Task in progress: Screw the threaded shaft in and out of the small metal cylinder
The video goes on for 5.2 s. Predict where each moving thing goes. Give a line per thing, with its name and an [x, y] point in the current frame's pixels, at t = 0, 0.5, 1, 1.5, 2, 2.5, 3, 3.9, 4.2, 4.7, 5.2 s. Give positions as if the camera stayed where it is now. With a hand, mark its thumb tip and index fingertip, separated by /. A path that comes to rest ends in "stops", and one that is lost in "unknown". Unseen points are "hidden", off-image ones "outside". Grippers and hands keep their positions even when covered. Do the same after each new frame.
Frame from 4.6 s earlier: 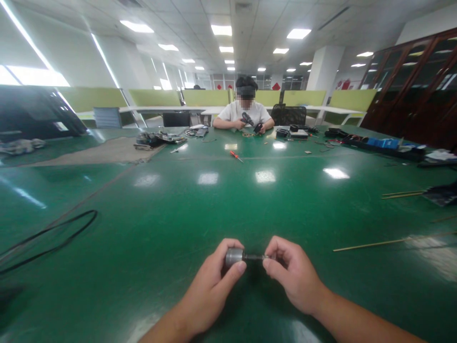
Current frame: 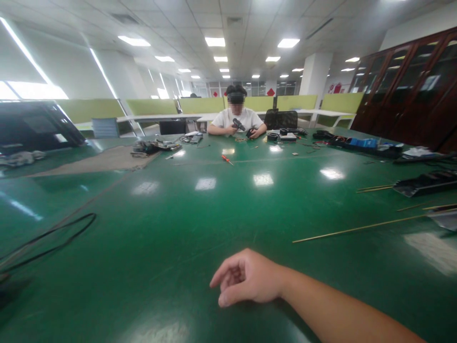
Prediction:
small metal cylinder with threaded shaft: hidden [207, 250] [225, 258] stops
right hand: [217, 315]/[212, 292] [242, 255]/[234, 240] [242, 269]/[234, 255] [240, 271]/[231, 262] [236, 266]/[230, 263] [235, 265]/[231, 264] [236, 266]/[232, 266] stops

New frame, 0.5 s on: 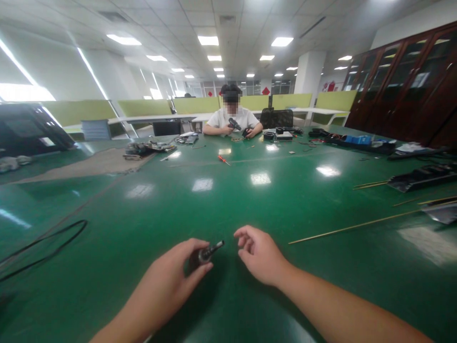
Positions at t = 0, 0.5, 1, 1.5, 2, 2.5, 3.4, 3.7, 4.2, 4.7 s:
small metal cylinder with threaded shaft: [206, 253] [225, 262] stops
left hand: [207, 267]/[207, 254] [222, 271]/[225, 257] [222, 271]/[223, 265] stops
right hand: [242, 257]/[234, 242] [242, 271]/[234, 258] [240, 274]/[231, 265] [236, 269]/[230, 266] [235, 269]/[231, 267] [236, 269]/[232, 269] stops

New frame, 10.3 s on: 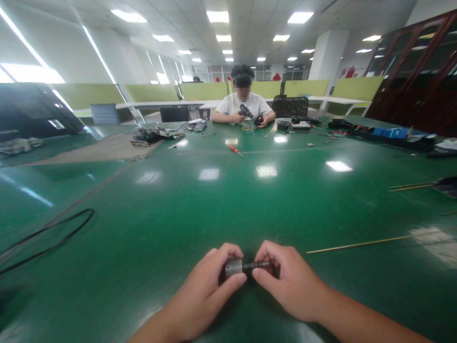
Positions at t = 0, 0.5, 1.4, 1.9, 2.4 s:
left hand: [243, 274]/[243, 266] [241, 271]/[242, 266] [240, 268]/[241, 263] [239, 263]/[240, 260] [236, 261]/[238, 259]

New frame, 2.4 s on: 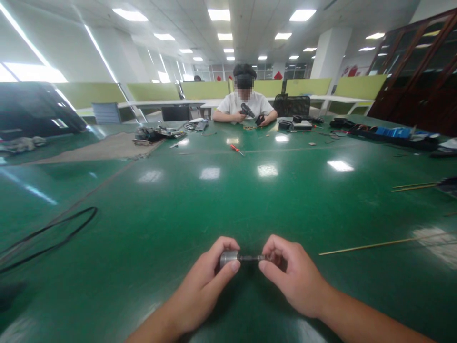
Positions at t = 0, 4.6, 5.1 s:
right hand: [261, 264]/[266, 268] [236, 328]/[234, 306] [236, 330]/[234, 308]

